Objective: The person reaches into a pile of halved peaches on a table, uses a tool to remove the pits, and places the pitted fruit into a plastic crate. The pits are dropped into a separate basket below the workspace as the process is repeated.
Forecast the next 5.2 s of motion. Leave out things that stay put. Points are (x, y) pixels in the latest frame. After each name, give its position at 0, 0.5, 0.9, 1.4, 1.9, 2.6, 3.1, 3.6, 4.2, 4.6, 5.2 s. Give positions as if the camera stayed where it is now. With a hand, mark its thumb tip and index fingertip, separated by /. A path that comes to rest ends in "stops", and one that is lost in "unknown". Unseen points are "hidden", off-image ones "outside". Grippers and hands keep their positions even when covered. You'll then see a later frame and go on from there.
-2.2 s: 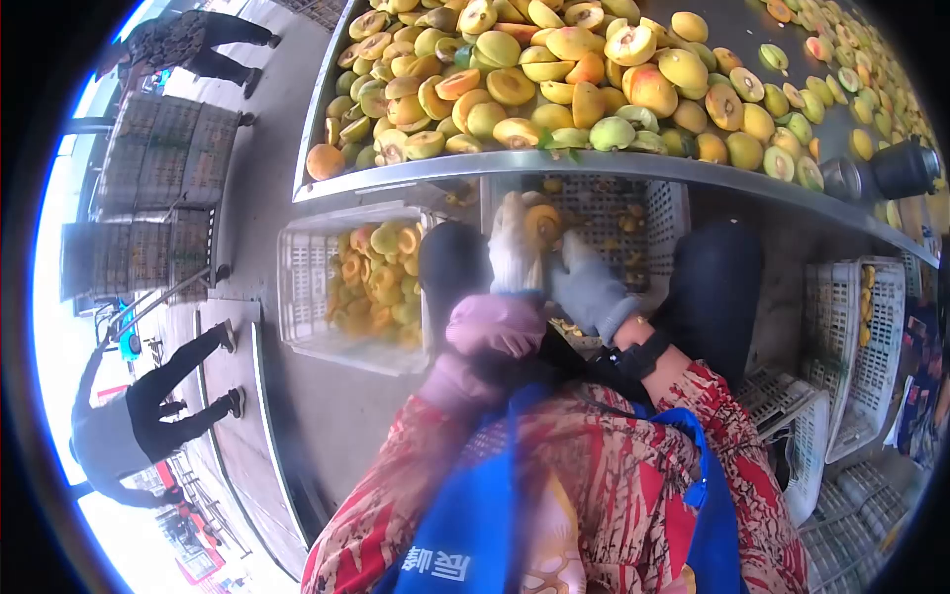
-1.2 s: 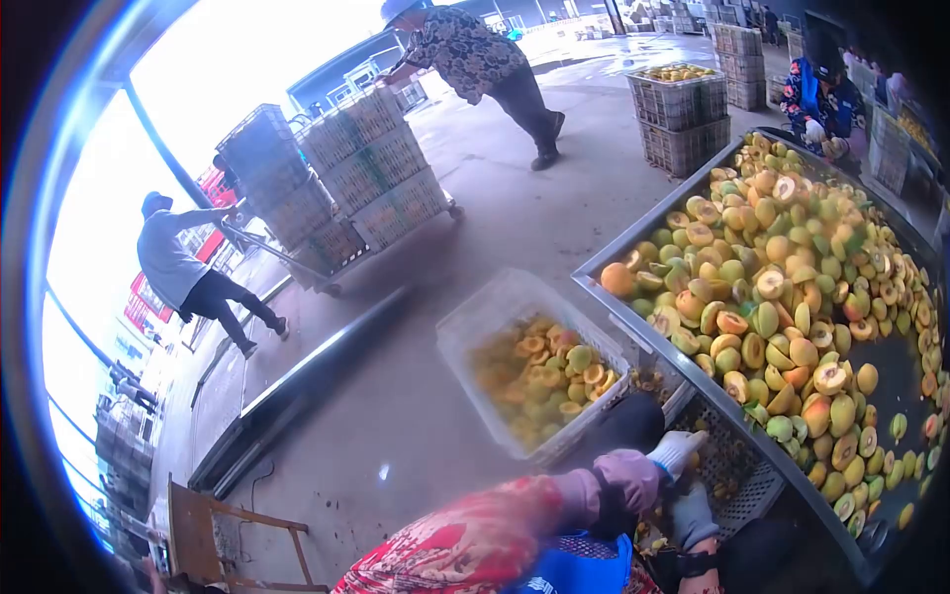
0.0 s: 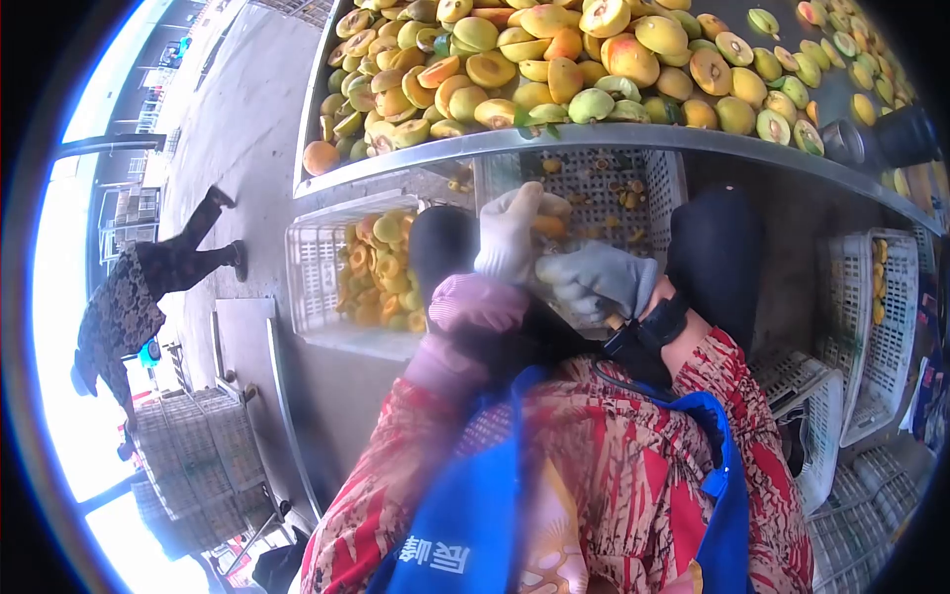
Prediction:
metal pitting tool: (546, 255) (575, 232) (540, 230) (567, 154) (567, 203) (552, 213) (553, 226) (560, 218) (570, 207) (577, 199) (546, 201)
orange peach half: hidden hidden hidden (482, 123) (528, 204) (535, 199) (540, 202) (541, 214) (550, 219) (504, 192) hidden
left hand: (536, 185)/(556, 206) (371, 190)/(365, 187) (444, 56)/(425, 65) (487, 134)/(467, 105) (508, 193)/(513, 175) (499, 171)/(530, 171) (517, 161)/(542, 170) (519, 177)/(540, 193) (526, 174)/(558, 188) (473, 154)/(487, 157) (458, 80)/(454, 72)
right hand: (547, 273)/(559, 284) (567, 250)/(569, 237) (547, 245)/(549, 228) (553, 183)/(546, 173) (553, 228)/(561, 224) (538, 230)/(550, 226) (543, 241)/(544, 237) (547, 258)/(544, 262) (555, 266)/(554, 289) (573, 210)/(562, 230) (541, 216)/(541, 227)

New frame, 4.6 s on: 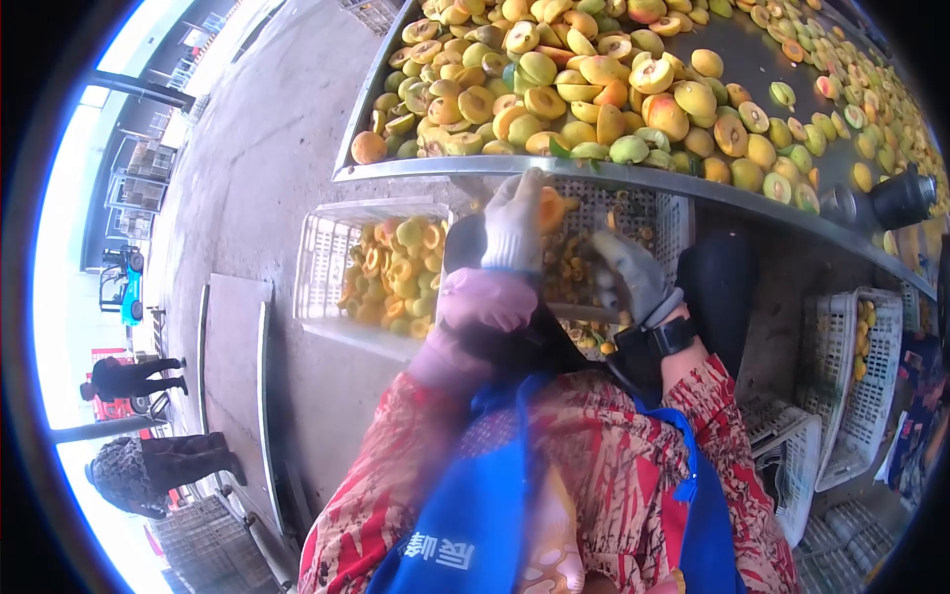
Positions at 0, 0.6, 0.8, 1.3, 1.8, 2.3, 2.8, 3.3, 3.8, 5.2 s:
metal pitting tool: (610, 226) (581, 224) (584, 202) (584, 228) (572, 236) (567, 248) hidden hidden hidden (576, 236)
yellow peach half: hidden (511, 115) (498, 129) (548, 223) (563, 228) (562, 231) (565, 234) (576, 249) (515, 218) hidden
left hand: (531, 171)/(539, 177) (518, 106)/(514, 98) (495, 118)/(490, 108) (540, 206)/(545, 197) (551, 211)/(557, 203) (556, 210)/(550, 203) (545, 196)/(562, 212) (571, 210)/(582, 230) (508, 172)/(518, 182) (545, 205)/(559, 200)
right hand: (606, 234)/(593, 251) (576, 236)/(573, 246) (580, 227)/(574, 224) (579, 250)/(582, 253) (570, 258)/(576, 255) (561, 261)/(565, 261) (565, 281)/(566, 281) (575, 286)/(581, 297) (604, 268)/(601, 276) (572, 263)/(573, 261)

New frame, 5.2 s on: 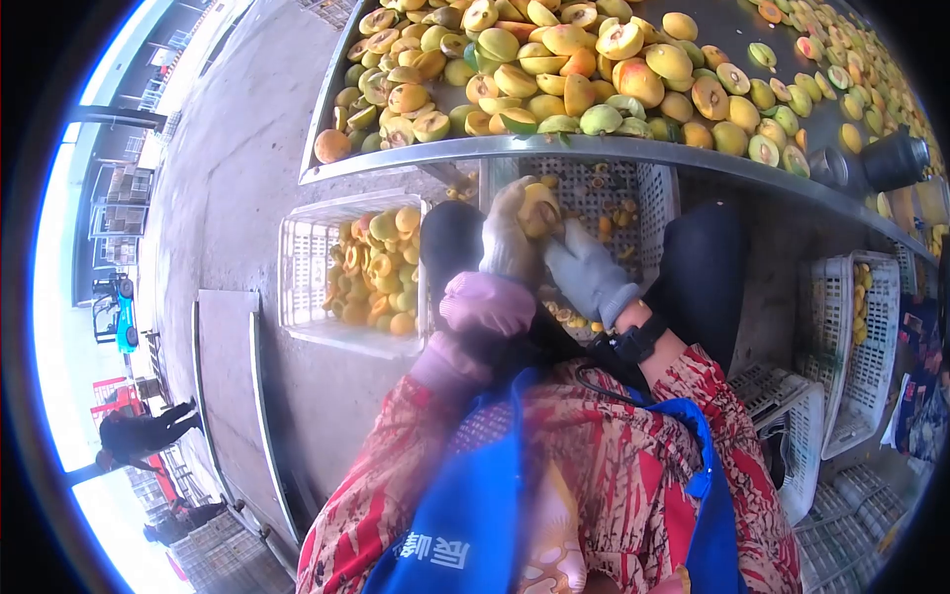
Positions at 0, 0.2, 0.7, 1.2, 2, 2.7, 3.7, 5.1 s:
metal pitting tool: (551, 217) (549, 218) (544, 217) (539, 216) (561, 238) hidden hidden (581, 220)
yellow-green peach half: (537, 208) (538, 208) (540, 184) (531, 209) (544, 226) (551, 234) (465, 176) hidden
left hand: (514, 187)/(529, 180) (517, 190)/(527, 180) (534, 182)/(539, 165) (524, 188)/(527, 185) (520, 174)/(556, 190) (540, 199)/(552, 212) (471, 159)/(456, 138) (515, 198)/(528, 192)
right hand: (548, 245)/(551, 242) (541, 244)/(544, 240) (556, 222)/(549, 232) (541, 239)/(553, 235) (556, 260)/(558, 245) (549, 289)/(541, 287) (587, 257)/(580, 254) (569, 241)/(579, 245)

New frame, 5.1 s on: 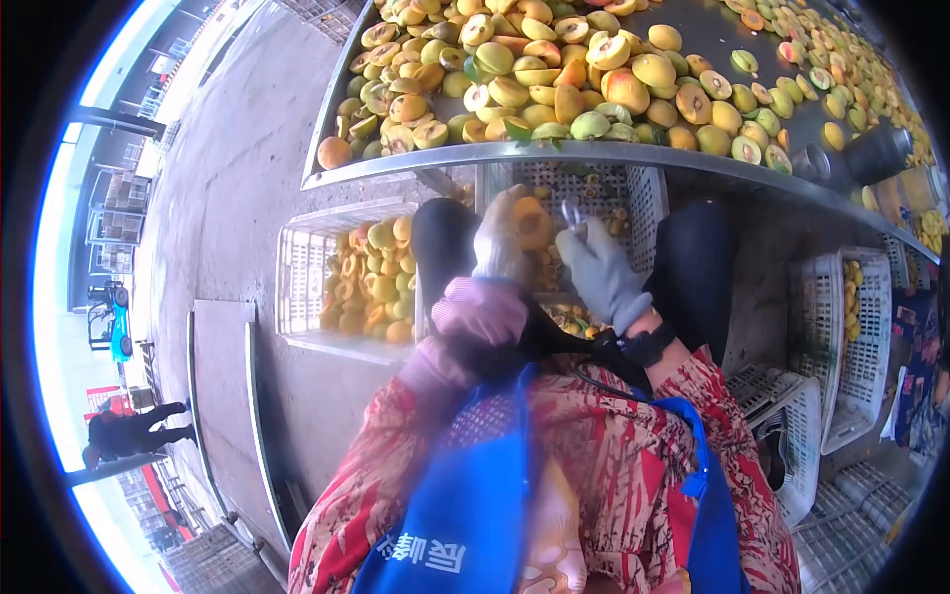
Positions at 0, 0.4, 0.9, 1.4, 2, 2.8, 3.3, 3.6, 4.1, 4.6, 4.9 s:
metal pitting tool: (573, 218) (551, 228) hidden hidden hidden (610, 184) (567, 207) (554, 233) (544, 237) hidden hidden
orange peach half: (530, 223) (534, 219) (541, 223) (552, 235) (537, 221) hidden hidden hidden hidden hidden hidden
yellow-orange peach half: hidden hidden hidden hidden hidden (581, 101) (537, 221) stops
left hand: (510, 199)/(523, 194) (528, 202)/(533, 187) (529, 188)/(530, 186) (553, 204)/(563, 207) (529, 186)/(549, 190) (573, 117)/(564, 97) (516, 192)/(543, 197) (517, 195)/(540, 197) (507, 188)/(534, 198) (526, 182)/(547, 202) (520, 189)/(541, 200)
right hand: (562, 238)/(571, 243) (544, 250)/(555, 249) (538, 256)/(531, 246) (558, 268)/(560, 275) (556, 279)/(557, 280) (602, 189)/(593, 189) (556, 229)/(565, 227) (552, 255)/(564, 250) (538, 263)/(542, 253) (537, 272)/(533, 260) (540, 266)/(534, 265)

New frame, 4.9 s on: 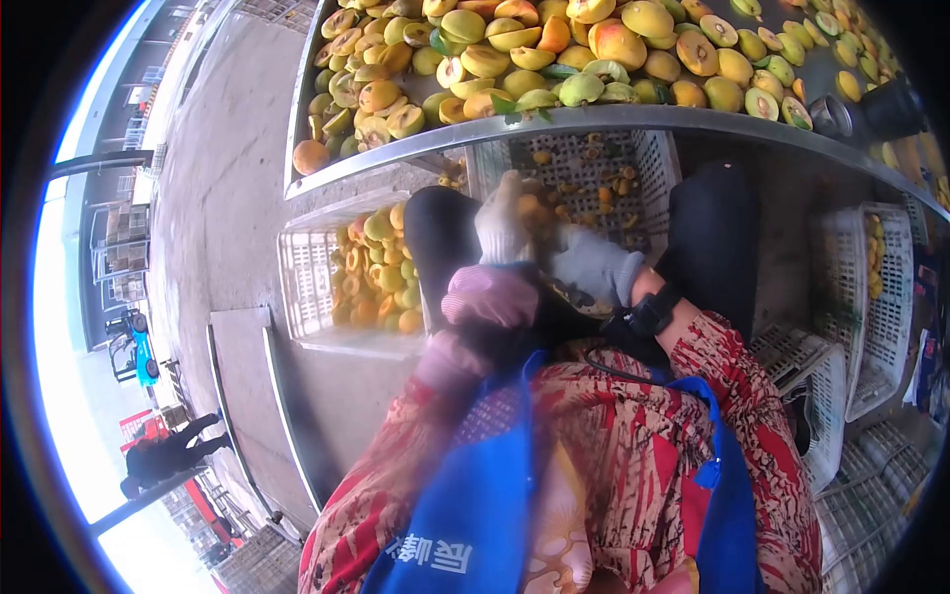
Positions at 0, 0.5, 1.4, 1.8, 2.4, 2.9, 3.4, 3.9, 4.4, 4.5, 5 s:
metal pitting tool: hidden hidden (564, 197) (563, 164) (535, 208) hidden hidden hidden (563, 198) (556, 192) (539, 173)
yellow-orange peach half: (533, 211) (558, 224) hidden hidden hidden hidden hidden hidden hidden hidden hidden
yellow peach half: hidden hidden (480, 65) (529, 140) (530, 190) (531, 199) (538, 205) (554, 205) (470, 208) (453, 209) (377, 217)
pale yellow peach half: hidden hidden hidden hidden hidden hidden hidden hidden hidden (453, 91) (499, 158)
left hand: (509, 170)/(534, 179) (552, 190)/(564, 202) (480, 49)/(449, 58) (520, 134)/(492, 108) (501, 167)/(510, 163) (507, 174)/(516, 169) (509, 169)/(535, 185) (512, 164)/(553, 175) (407, 96)/(390, 106) (455, 73)/(429, 89) (486, 138)/(495, 125)
right hand: (541, 251)/(536, 250) (565, 273)/(574, 282) (560, 219)/(559, 194) (549, 182)/(543, 167) (527, 226)/(530, 216) (528, 237)/(529, 248) (540, 256)/(534, 260) (559, 261)/(557, 283) (552, 222)/(550, 195) (551, 219)/(548, 196) (533, 204)/(528, 190)

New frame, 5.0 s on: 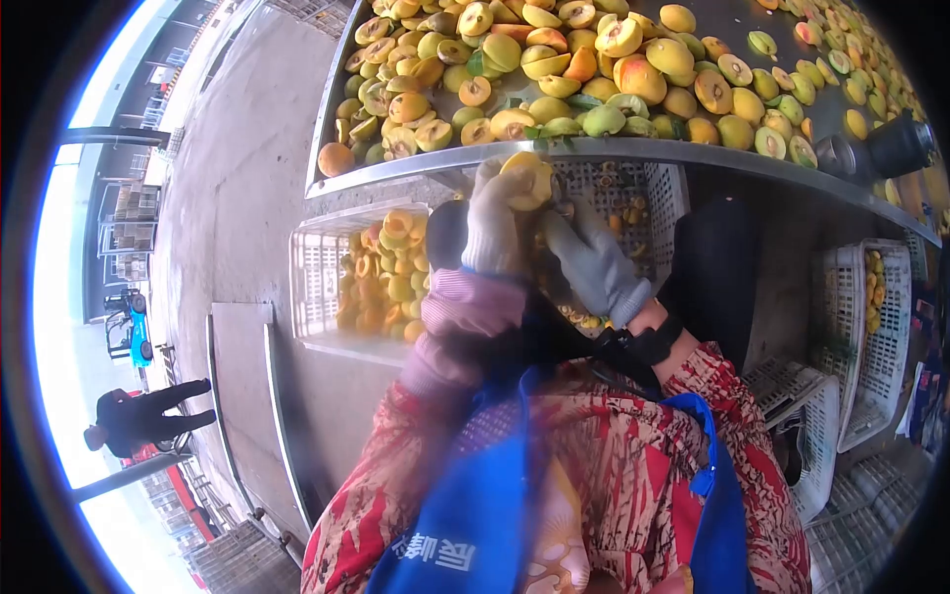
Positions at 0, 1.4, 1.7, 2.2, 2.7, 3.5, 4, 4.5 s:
metal pitting tool: (561, 198) (582, 200) (560, 234) (549, 229) (554, 235) hidden hidden hidden
pale yellow peach half: (525, 180) (558, 210) (538, 217) (541, 219) (536, 223) (545, 225) (549, 236) (518, 227)
left hand: (515, 160)/(523, 148) (549, 201)/(554, 192) (504, 190)/(541, 185) (508, 189)/(544, 192) (500, 190)/(544, 196) (524, 186)/(557, 202) (539, 192)/(565, 210) (586, 247)/(568, 254)
right hand: (554, 226)/(549, 213) (562, 223)/(563, 213) (560, 253)/(567, 249) (547, 254)/(554, 235) (550, 258)/(556, 244) (553, 263)/(557, 251) (547, 276)/(554, 265) (587, 314)/(576, 330)

